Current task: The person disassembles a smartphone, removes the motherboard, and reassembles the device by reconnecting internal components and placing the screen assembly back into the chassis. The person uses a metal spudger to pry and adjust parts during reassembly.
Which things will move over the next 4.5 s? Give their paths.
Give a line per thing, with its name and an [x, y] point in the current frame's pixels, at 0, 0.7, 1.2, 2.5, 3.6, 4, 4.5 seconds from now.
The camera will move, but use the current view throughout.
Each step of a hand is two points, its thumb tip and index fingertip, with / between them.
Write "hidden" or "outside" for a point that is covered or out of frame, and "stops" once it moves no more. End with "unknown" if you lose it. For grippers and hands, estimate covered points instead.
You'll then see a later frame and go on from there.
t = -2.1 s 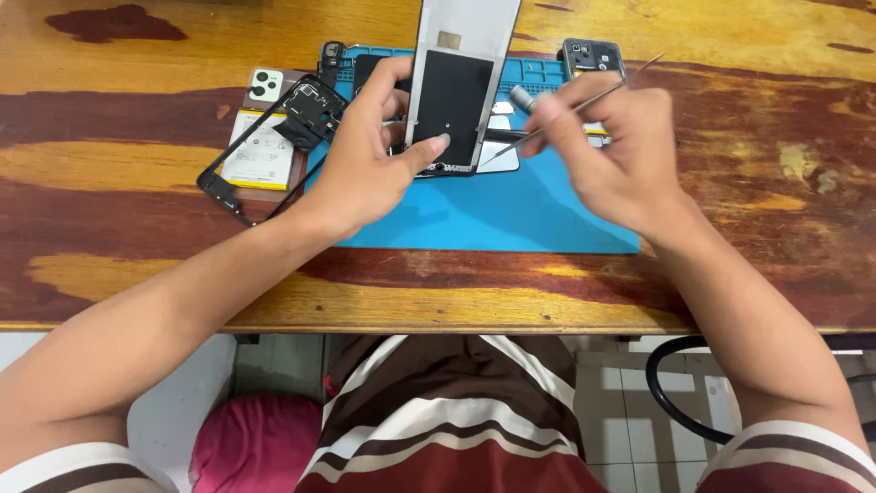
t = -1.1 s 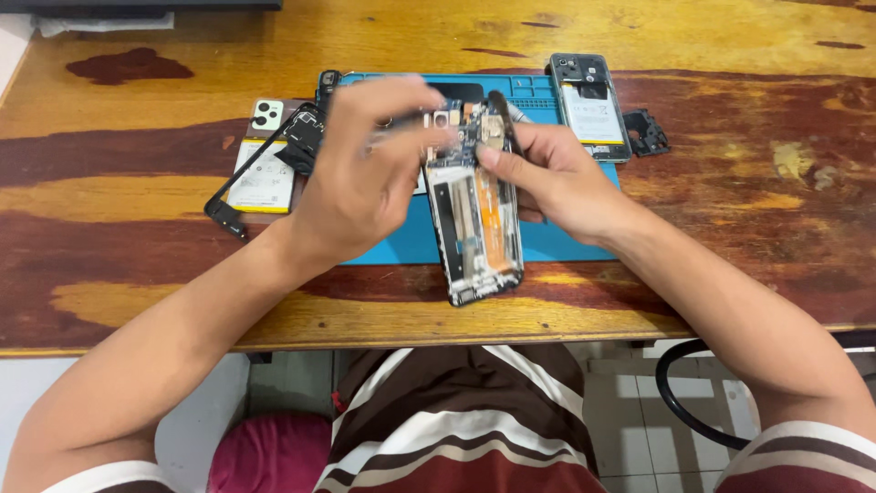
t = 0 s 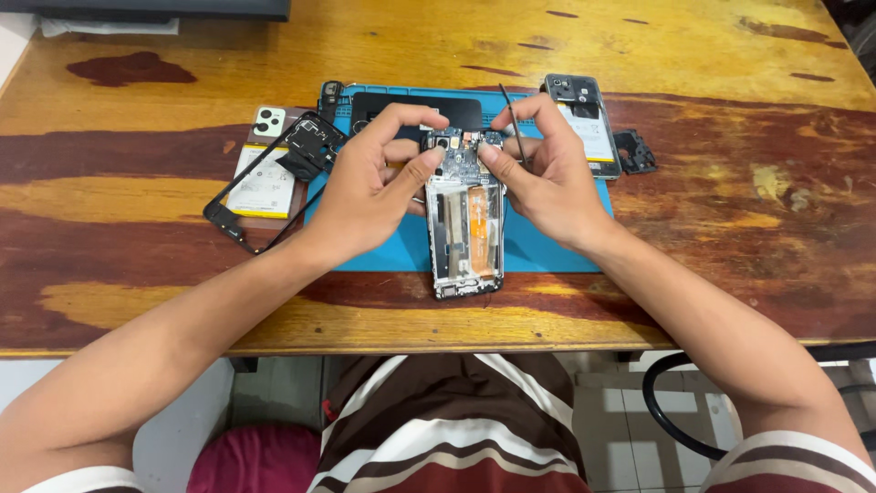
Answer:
phone chassis with exposed circuit board: [465, 212] [464, 212] [465, 218] [452, 228] [478, 214] [472, 219] [461, 233]
metal spudger: [515, 126] [524, 145] [533, 161] [509, 194] [493, 194] [487, 193] [468, 212]
left hand: [442, 156]/[449, 124] [450, 206]/[458, 114] [453, 204]/[460, 133] [442, 171]/[449, 140] [450, 178]/[448, 141] [442, 205]/[440, 167] [419, 237]/[404, 199]
right hand: [483, 151]/[499, 128] [493, 199]/[498, 126] [502, 193]/[501, 137] [486, 207]/[465, 159] [476, 175]/[487, 189] [470, 273]/[472, 174] [458, 272]/[453, 194]

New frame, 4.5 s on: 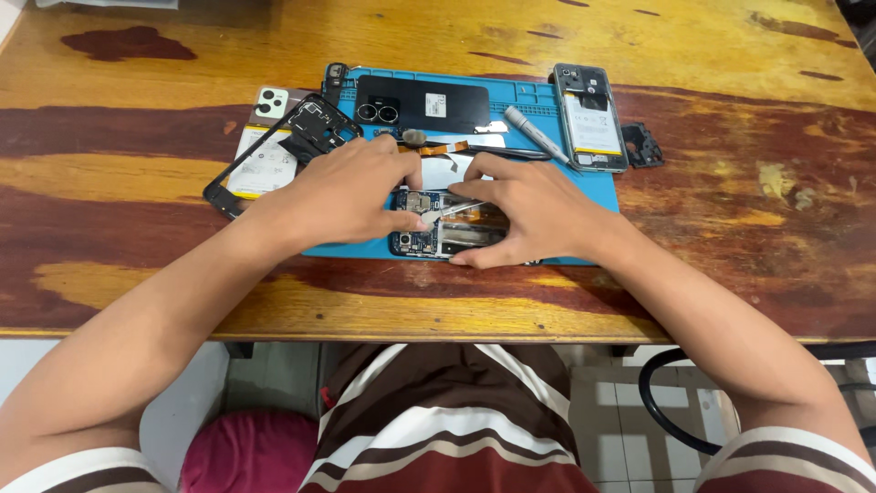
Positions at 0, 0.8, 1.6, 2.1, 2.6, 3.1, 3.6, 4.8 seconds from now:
metal spudger: [472, 207] [523, 142] [552, 130] [549, 143] [543, 156] [542, 187] stops
black-handled brush: [476, 148] [473, 150] [507, 127] [495, 126] stops
left hand: [422, 230]/[407, 191] [388, 193]/[380, 130] [399, 196]/[398, 142] [428, 268]/[448, 206] [419, 265]/[451, 185] [343, 98]/[334, 78] [372, 138]/[367, 111] [395, 154]/[390, 125]
right hand: [461, 267]/[457, 188] [509, 162]/[520, 137] [551, 145]/[556, 129] [542, 152]/[542, 134] [541, 161]/[543, 148] [541, 133]/[540, 124] [487, 135]/[480, 116] [531, 170]/[516, 154]

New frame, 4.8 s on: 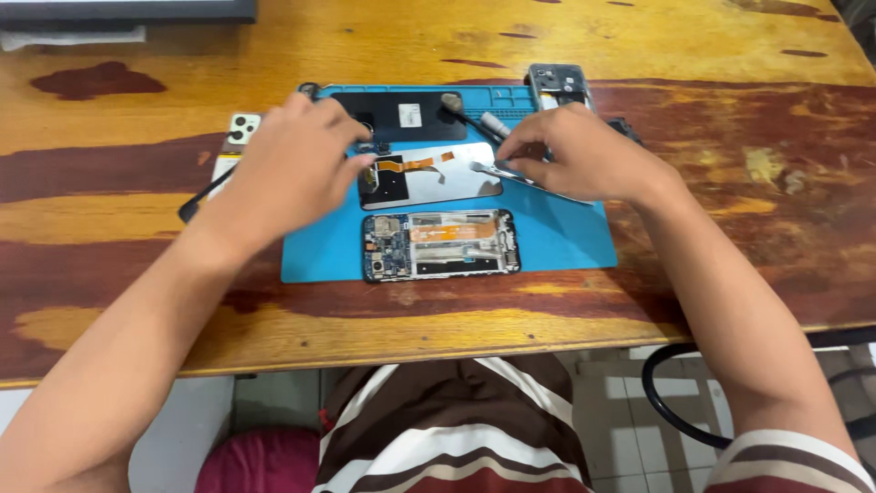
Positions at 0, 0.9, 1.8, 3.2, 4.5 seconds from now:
phone chassis with exposed circuit board: [441, 245] [441, 245] [441, 245] [431, 247] [417, 243]
small charging circuit board: [375, 148] [379, 156] [452, 187] [491, 244] [519, 245]
left hand: [374, 164]/[367, 133] [378, 168]/[370, 153] [434, 215]/[455, 196] [441, 280]/[458, 230] [466, 299]/[479, 212]
right hand: [516, 169]/[500, 154] [521, 164]/[506, 153] [451, 201]/[442, 190] [494, 226]/[479, 223] [515, 231]/[501, 230]

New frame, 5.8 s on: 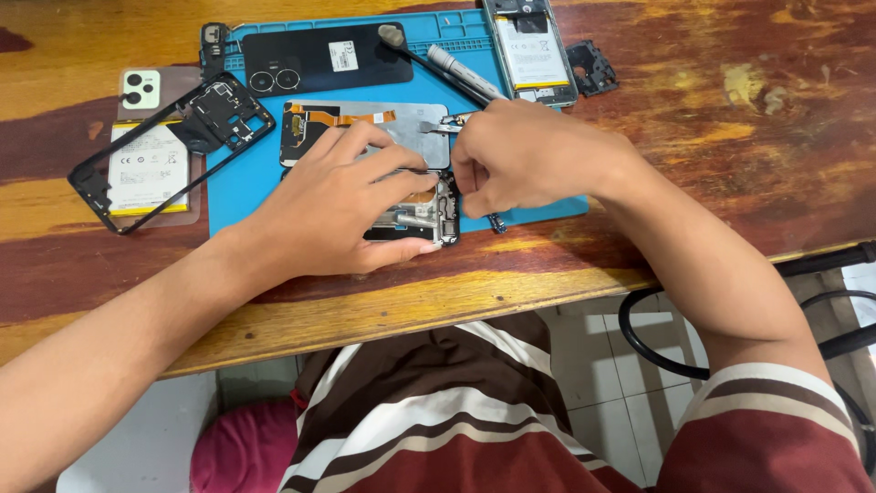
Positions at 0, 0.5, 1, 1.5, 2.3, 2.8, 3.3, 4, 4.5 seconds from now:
right hand: [477, 208]/[482, 191] [467, 205]/[464, 195] [472, 187]/[460, 176] [467, 202]/[439, 184] [477, 191]/[442, 189] [469, 186]/[438, 179] [454, 206]/[454, 187] [460, 227]/[433, 213] [485, 208]/[445, 191]

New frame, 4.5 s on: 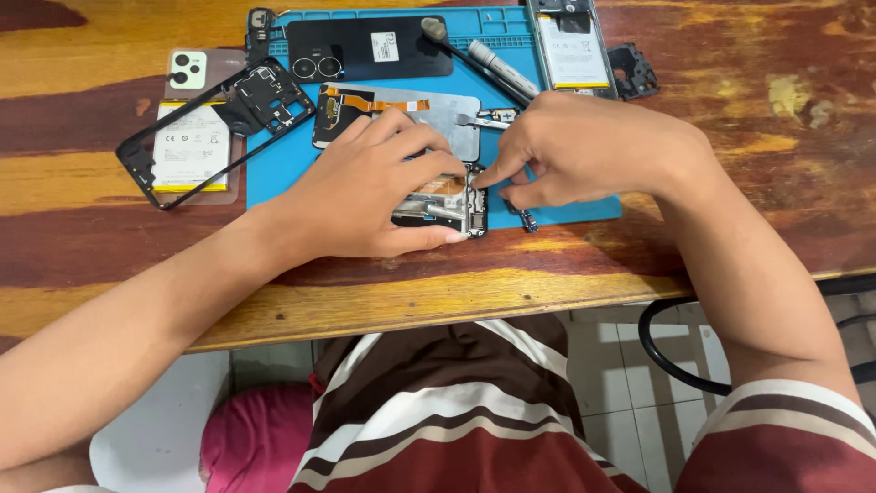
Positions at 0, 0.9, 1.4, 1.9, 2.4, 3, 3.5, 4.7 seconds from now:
small charging circuit board: [524, 215] [524, 215] [524, 215] [520, 204] [519, 201] [500, 181] [479, 192] [479, 195]
left hand: [449, 244]/[457, 174] [450, 242]/[455, 173] [450, 240]/[470, 180] [449, 241]/[463, 174] [448, 242]/[463, 176] [449, 244]/[463, 180] [448, 245]/[460, 179] [446, 239]/[477, 181]
right hand: [517, 200]/[477, 181] [501, 173]/[477, 159] [511, 173]/[478, 159] [530, 228]/[556, 190] [526, 221]/[516, 170] [494, 177]/[488, 165] [490, 171]/[481, 165] [513, 181]/[488, 169]

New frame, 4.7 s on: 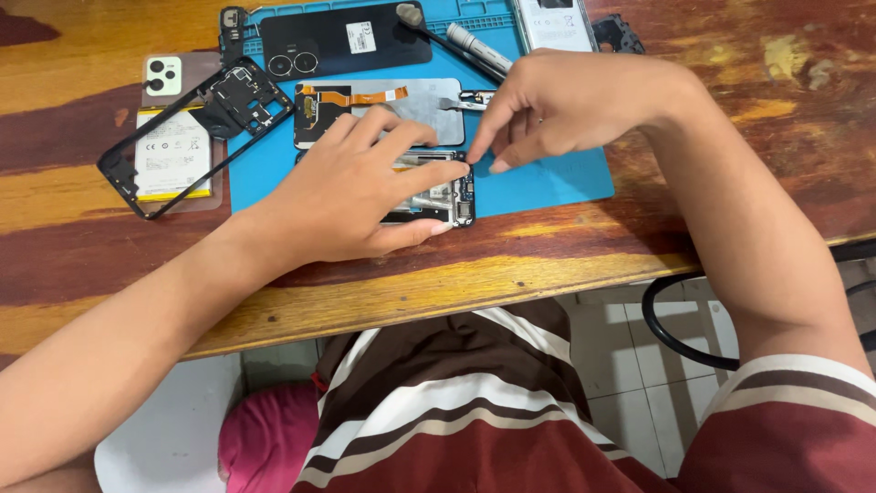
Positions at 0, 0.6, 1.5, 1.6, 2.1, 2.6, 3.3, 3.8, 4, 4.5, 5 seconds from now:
phone chassis with exposed circuit board: [386, 189] [389, 186] [388, 186] [385, 187] [387, 188] [388, 190] [390, 185] [379, 179] [379, 177] [363, 151] [358, 166]
small charging circuit board: [465, 186] [467, 183] [467, 183] [467, 183] [467, 183] [467, 183] [467, 183] [454, 155] [454, 154] [437, 110] [437, 138]
left hand: [435, 233]/[463, 172] [436, 228]/[464, 167] [437, 229]/[461, 159] [438, 228]/[460, 156] [444, 233]/[456, 153] [443, 234]/[466, 161] [448, 231]/[457, 138] [442, 212]/[422, 105] [442, 211]/[423, 100] [402, 117]/[379, 40] [396, 112]/[390, 92]
right hand: [501, 170]/[476, 159] [509, 165]/[484, 162] [495, 149]/[472, 148] [496, 151]/[469, 149] [490, 144]/[468, 145] [498, 142]/[474, 138] [500, 140]/[479, 137] [467, 133]/[466, 136] [456, 127]/[469, 136] [436, 87]/[454, 116] [432, 110]/[449, 125]

